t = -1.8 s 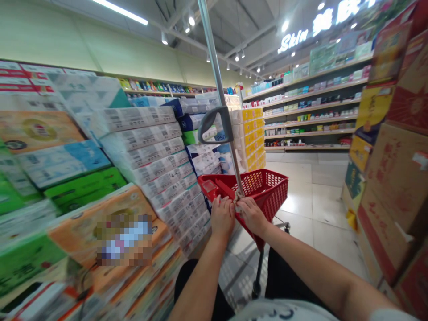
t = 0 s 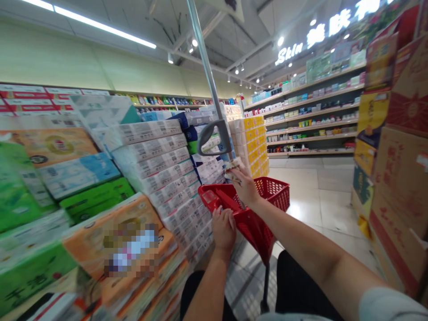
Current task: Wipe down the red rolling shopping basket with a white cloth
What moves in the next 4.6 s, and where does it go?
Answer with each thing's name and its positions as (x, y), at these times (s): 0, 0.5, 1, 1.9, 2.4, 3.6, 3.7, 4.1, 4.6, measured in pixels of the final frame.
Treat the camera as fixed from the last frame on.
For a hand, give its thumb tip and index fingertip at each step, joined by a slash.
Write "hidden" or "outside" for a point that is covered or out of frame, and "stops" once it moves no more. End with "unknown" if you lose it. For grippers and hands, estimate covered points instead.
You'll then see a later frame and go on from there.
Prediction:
red rolling shopping basket with metal pole: (254, 201) (254, 200) (254, 199) (252, 198) (252, 200) (250, 202) (253, 203) (262, 205) (266, 205)
white cloth: (233, 168) (232, 166) (231, 181) (235, 198) (232, 210) (231, 209) (231, 211) (236, 211) (246, 214)
left hand: (230, 216)/(234, 213) (230, 217)/(235, 215) (226, 217)/(231, 216) (227, 213)/(227, 204) (228, 215)/(227, 203) (220, 213)/(223, 211) unknown
right hand: (234, 181)/(228, 171) (232, 179)/(225, 168) (232, 190)/(225, 180) (238, 207)/(229, 197) (236, 217)/(229, 205) (235, 217)/(226, 211) (235, 218)/(225, 212) (244, 219)/(232, 216) (247, 225)/(234, 223)

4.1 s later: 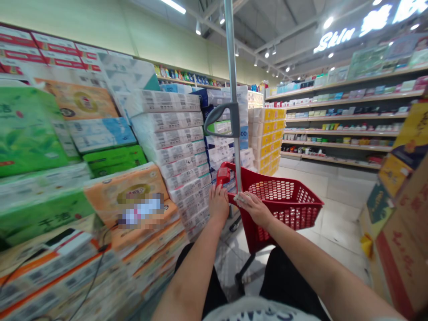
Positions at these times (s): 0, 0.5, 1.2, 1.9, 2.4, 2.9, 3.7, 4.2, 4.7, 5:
white cloth: (241, 198) (250, 203) (232, 191) (229, 183) (229, 168) (231, 162) (232, 186) (231, 196) (235, 204) (239, 209)
right hand: (248, 208)/(236, 202) (249, 213)/(237, 209) (238, 204)/(229, 198) (232, 192)/(224, 186) (231, 178)/(225, 173) (232, 175)/(225, 169) (233, 191)/(227, 186) (233, 206)/(228, 199) (239, 216)/(233, 213) (241, 218)/(236, 216)

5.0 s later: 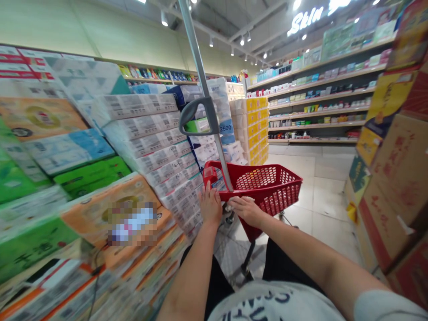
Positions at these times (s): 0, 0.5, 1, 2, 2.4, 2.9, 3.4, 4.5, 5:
white cloth: (231, 203) (225, 193) (225, 194) (229, 197) (229, 197) (238, 198) (236, 194) (223, 163) (218, 156)
right hand: (234, 212)/(230, 210) (233, 202)/(226, 200) (231, 202)/(224, 197) (229, 203)/(222, 196) (232, 201)/(224, 195) (241, 197)/(235, 191) (239, 191)/(233, 186) (227, 170)/(219, 164) (219, 163)/(214, 161)

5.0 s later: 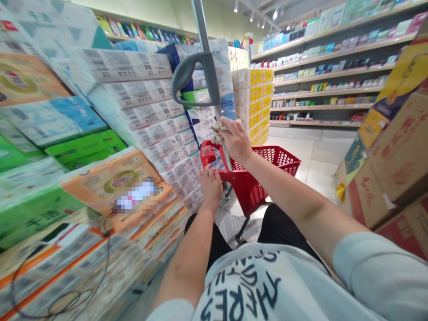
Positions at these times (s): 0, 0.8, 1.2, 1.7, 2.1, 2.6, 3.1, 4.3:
white cloth: (219, 130) (229, 173) (242, 173) (247, 184) (231, 188) (235, 171) (232, 175) (232, 178)
right hand: (221, 138)/(215, 135) (229, 179)/(223, 175) (234, 189)/(230, 188) (236, 199)/(236, 200) (234, 192)/(228, 192) (235, 180)/(233, 168) (240, 179)/(233, 173) (236, 182)/(229, 178)

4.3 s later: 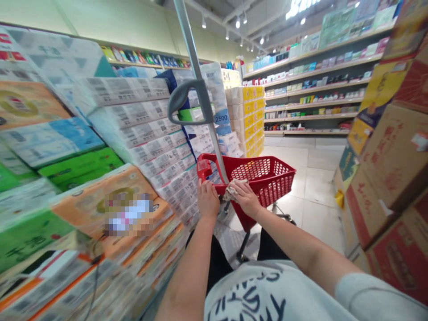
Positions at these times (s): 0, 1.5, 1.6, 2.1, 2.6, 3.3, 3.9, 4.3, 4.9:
red rolling shopping basket with metal pole: (249, 179) (250, 180) (250, 180) (250, 182) (249, 182) (246, 179) (243, 178) (243, 181) (241, 183)
white cloth: (230, 192) (235, 198) (239, 200) (236, 193) (225, 187) (224, 188) (234, 185) (231, 186) (230, 188)
left hand: (214, 188)/(215, 182) (214, 188)/(215, 183) (214, 188)/(215, 183) (212, 189)/(214, 184) (212, 189)/(214, 185) (207, 187)/(201, 176) (216, 191)/(216, 181) (217, 197)/(216, 183) (218, 201)/(218, 185)
right hand: (234, 196)/(227, 191) (233, 213)/(228, 214) (234, 213)/(230, 214) (233, 201)/(225, 201) (228, 191)/(220, 184) (231, 191)/(225, 183) (235, 187)/(232, 181) (230, 191)/(226, 181) (230, 192)/(226, 184)

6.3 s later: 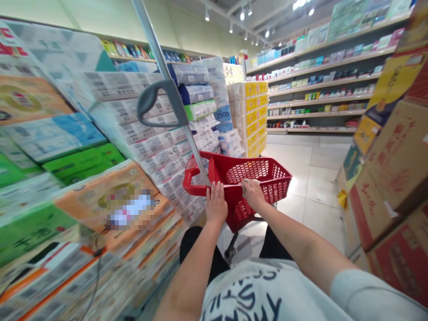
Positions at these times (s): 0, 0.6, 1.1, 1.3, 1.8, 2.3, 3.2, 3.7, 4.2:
red rolling shopping basket with metal pole: (242, 182) (245, 181) (245, 181) (246, 181) (251, 180) (253, 182) (249, 181) stops
white cloth: (244, 185) (248, 181) (250, 181) (242, 180) (244, 183) (241, 189) (231, 186) (237, 187) (241, 184)
left hand: (223, 201)/(222, 184) (228, 199)/(227, 182) (230, 200)/(229, 182) (228, 201)/(229, 183) (226, 195)/(226, 179) (222, 189)/(221, 176) (219, 192)/(219, 178) stops
right hand: (243, 188)/(239, 181) (248, 185)/(242, 180) (250, 185)/(246, 182) (241, 184)/(239, 184) (245, 187)/(241, 182) (244, 191)/(238, 181) (234, 189)/(229, 179) (240, 189)/(235, 180) (242, 188)/(238, 179)

